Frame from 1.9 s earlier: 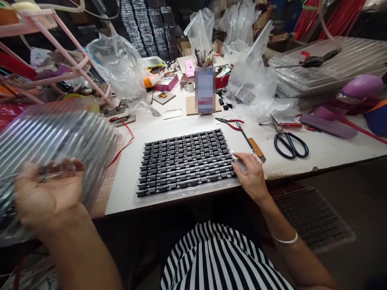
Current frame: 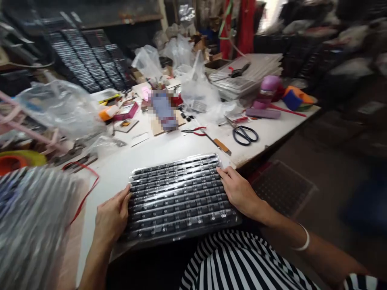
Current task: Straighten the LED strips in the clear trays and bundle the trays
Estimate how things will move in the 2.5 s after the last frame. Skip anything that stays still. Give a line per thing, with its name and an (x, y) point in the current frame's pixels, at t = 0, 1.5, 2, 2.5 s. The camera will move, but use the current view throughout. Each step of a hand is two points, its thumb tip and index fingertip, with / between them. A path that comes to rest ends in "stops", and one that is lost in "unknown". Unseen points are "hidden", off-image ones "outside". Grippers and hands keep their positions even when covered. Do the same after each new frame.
clear tray filled with black LED strips: (177, 199) (279, 189) (278, 187) hidden
empty clear ribbed plastic tray lid: (177, 197) (279, 188) (277, 186) hidden
left hand: (130, 194)/(133, 186) (266, 200)/(263, 200) (269, 205)/(265, 206) outside
right hand: (224, 178)/(215, 168) (293, 165)/(294, 166) unknown

